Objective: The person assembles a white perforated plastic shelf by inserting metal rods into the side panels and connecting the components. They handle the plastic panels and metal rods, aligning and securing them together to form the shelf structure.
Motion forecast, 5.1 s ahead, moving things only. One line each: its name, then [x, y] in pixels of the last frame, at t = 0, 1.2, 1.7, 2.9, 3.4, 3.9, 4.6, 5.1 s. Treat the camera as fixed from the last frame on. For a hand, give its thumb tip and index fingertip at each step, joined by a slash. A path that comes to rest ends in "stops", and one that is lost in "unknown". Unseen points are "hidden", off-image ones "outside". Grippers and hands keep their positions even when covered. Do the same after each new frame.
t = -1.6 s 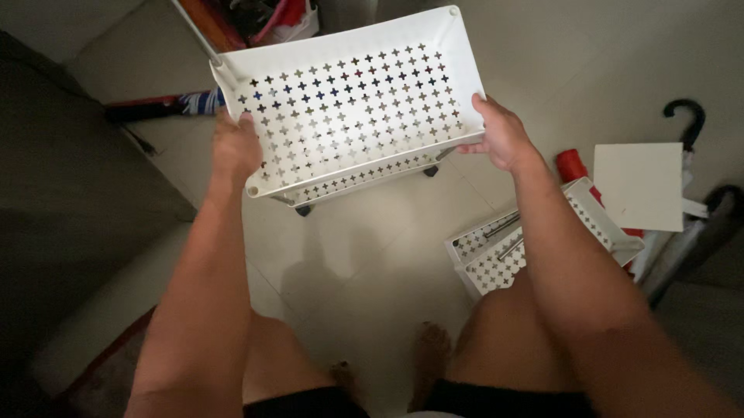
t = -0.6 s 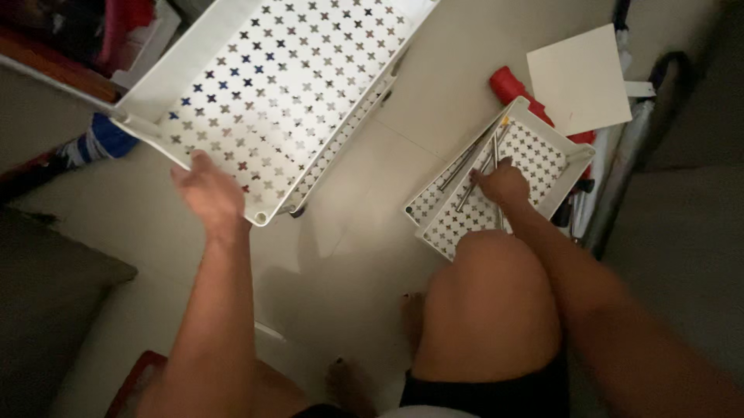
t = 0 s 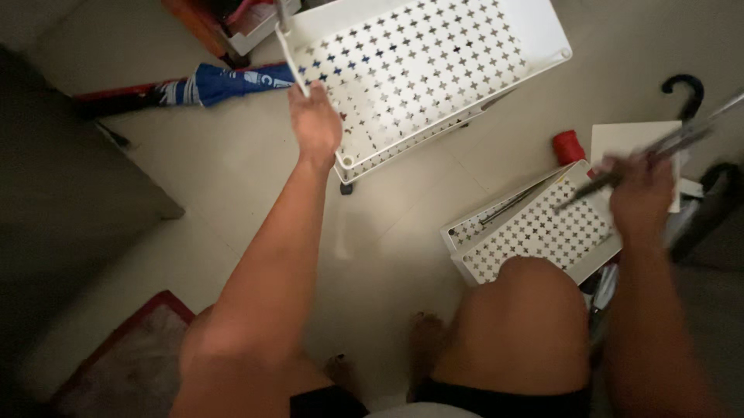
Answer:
white wheeled shelf cart: [418, 75] [427, 65] [427, 65] [399, 71] [407, 64] [400, 72] [398, 77] [398, 78]
metal rod: [657, 149] [312, 109] [339, 107] [251, 79] stops
metal rod: [634, 166] [332, 121] [378, 125] [706, 69] [649, 85] [513, 205] stops
metal rod: hidden hidden hidden hidden hidden hidden [465, 242] [570, 213]
left hand: [315, 85]/[313, 88] [297, 142]/[272, 62] [336, 88]/[349, 130] [416, 128]/[409, 127] [409, 138]/[411, 132] [418, 151]/[372, 137] [511, 173]/[500, 144] [487, 191]/[463, 187]
right hand: [634, 161]/[631, 161] [332, 150]/[337, 130] [371, 104]/[366, 108] [726, 40]/[659, 82] [621, 65]/[614, 100] [607, 143]/[599, 141] [498, 218]/[506, 217] [642, 174]/[631, 178]

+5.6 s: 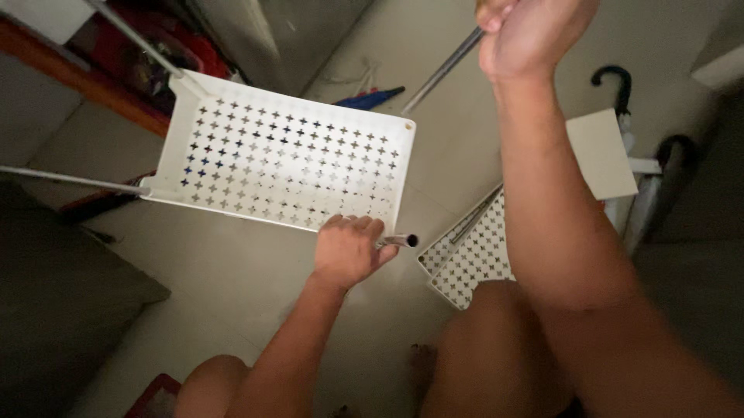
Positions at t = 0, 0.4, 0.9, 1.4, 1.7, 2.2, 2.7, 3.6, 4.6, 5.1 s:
white wheeled shelf cart: [285, 157] [282, 156] [276, 163] [297, 179] [321, 194] [304, 197] [319, 214] [348, 236] [357, 247] [375, 250]
metal rod: [501, 139] [478, 46] [454, 69] [458, 117] [447, 150] [420, 166] [424, 181] [451, 189] [305, 87] [305, 87]
left hand: [397, 245]/[374, 238] [397, 247]/[374, 239] [398, 255]/[377, 250] [403, 260]/[389, 250] [408, 269]/[396, 262] [385, 268]/[379, 249] [208, 182]/[207, 170] [262, 199]/[257, 191] [298, 256]/[281, 254] [320, 273]/[316, 275]

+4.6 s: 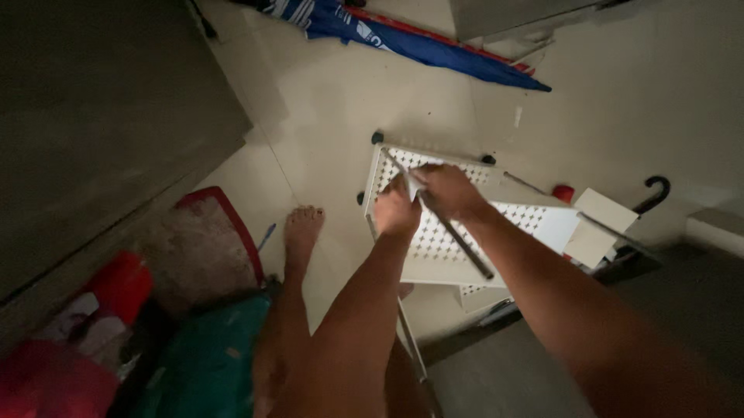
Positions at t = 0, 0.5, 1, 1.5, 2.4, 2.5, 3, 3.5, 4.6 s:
white wheeled shelf cart: [477, 230] [478, 234] [479, 222] [453, 139] [485, 151] [493, 149] stops
white perforated plastic tray: [486, 296] [486, 296] [486, 296] [486, 296] [577, 365] [566, 356] outside outside outside
left hand: [419, 194]/[403, 175] [411, 209]/[401, 204] [405, 166]/[395, 160] [382, 122]/[366, 114] [472, 262]/[460, 261] [479, 262]/[466, 260] [470, 333]/[456, 334] [683, 412]/[626, 336] [642, 286]/[600, 210]
right hand: [423, 193]/[420, 184] [412, 214]/[412, 207] [428, 178]/[431, 155] [508, 240]/[519, 218] [503, 326]/[510, 319] [488, 330]/[495, 325] [537, 378]/[537, 376] outside/[645, 394] [631, 352]/[633, 326]

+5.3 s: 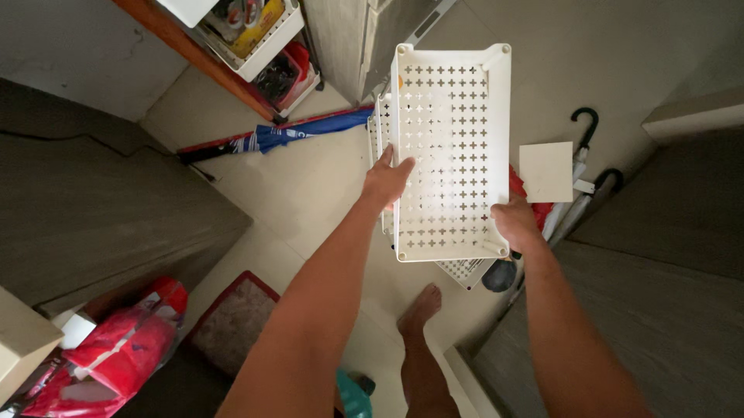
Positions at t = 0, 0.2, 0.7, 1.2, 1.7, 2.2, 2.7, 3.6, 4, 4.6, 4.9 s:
white wheeled shelf cart: [381, 128] [381, 128] [381, 128] [393, 159] [390, 149] [385, 151] [381, 163] [379, 171] [394, 171] [396, 215] [393, 219]
white perforated plastic tray: [451, 153] [451, 150] [457, 150] [463, 150] [457, 132] [459, 131] [447, 149] [450, 157] [450, 175] [523, 176] [519, 181]
left hand: [413, 163]/[387, 148] [412, 189]/[387, 176] [415, 272]/[395, 229] [391, 240]/[387, 230] [396, 234]/[408, 227] [392, 237]/[396, 224] [420, 250]/[387, 237] [431, 251]/[396, 232] [439, 255]/[425, 235] [497, 266]/[495, 250] [506, 274]/[496, 247]
right hand: [496, 211]/[492, 198] [492, 211]/[490, 205] [499, 207]/[498, 191] [505, 203]/[506, 185] [501, 194]/[500, 182] [504, 191]/[505, 172] [505, 191]/[511, 173] [500, 190]/[506, 165] [421, 250]/[431, 230] [533, 225]/[544, 209] [521, 230]/[538, 216]

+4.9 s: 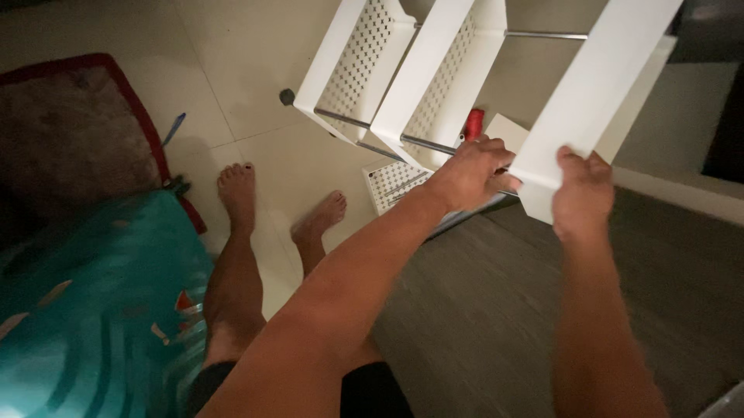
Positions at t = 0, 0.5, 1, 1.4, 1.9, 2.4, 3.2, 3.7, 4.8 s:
white wheeled shelf cart: [407, 75] [418, 58] [492, 56] [471, 133] [502, 122] [497, 119] [505, 122] [516, 144] [443, 124]
white perforated plastic tray: [599, 99] [537, 99] [569, 111] [541, 118] [580, 110] [599, 117] [594, 109] [578, 109] [527, 66]
left hand: [516, 189]/[515, 161] [436, 192]/[432, 122] [466, 192]/[485, 134] [513, 237]/[530, 201] [523, 218]/[524, 209] [526, 217]/[537, 209] [522, 211]/[520, 209] [506, 210]/[504, 211] [429, 153]/[453, 105]
right hand: [568, 149]/[576, 150] [423, 149]/[426, 145] [557, 213]/[563, 204] [498, 206]/[489, 193] [506, 185]/[504, 176] [489, 191]/[488, 184] [490, 194]/[488, 189] [495, 204]/[497, 189] [500, 147]/[533, 137]

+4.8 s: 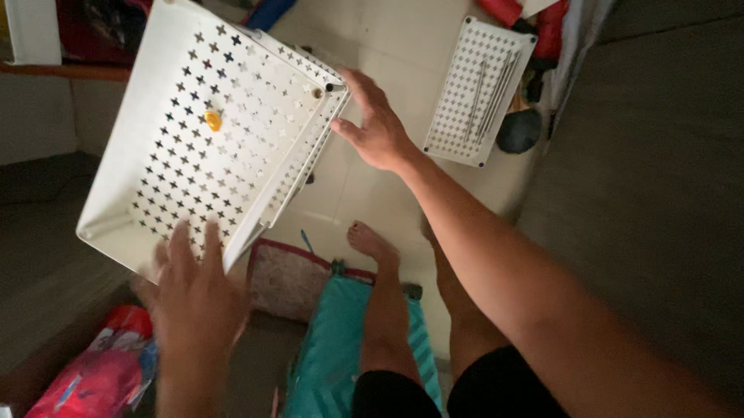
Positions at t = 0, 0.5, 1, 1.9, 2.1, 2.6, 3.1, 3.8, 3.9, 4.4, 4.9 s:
white wheeled shelf cart: [305, 151] [290, 90] [296, 101] [295, 124] [304, 155] [236, 145] [205, 189] [155, 258] [157, 261] [174, 240] hidden
white perforated plastic tray: [203, 139] [175, 153] [180, 159] [178, 199] [175, 220] [174, 227] [178, 268] [183, 281] [194, 273] [218, 242] [213, 212]
left hand: [249, 266]/[221, 223] [302, 125]/[284, 141] [294, 139]/[275, 157] [314, 200]/[298, 209] [321, 245]/[296, 243] [321, 168]/[255, 120] [81, 287]/[46, 297] [155, 287]/[166, 286] [165, 278]/[173, 281] [188, 268]/[189, 264] [169, 274]/[174, 277]
right hand: [337, 123]/[347, 70] [327, 122]/[305, 117] [328, 137]/[304, 138] [320, 175]/[316, 159] [313, 158]/[306, 123] [314, 154]/[298, 127] [199, 153]/[197, 79] [61, 209]/[44, 145] [6, 232]/outside [210, 142]/[200, 86] [313, 146]/[337, 87]

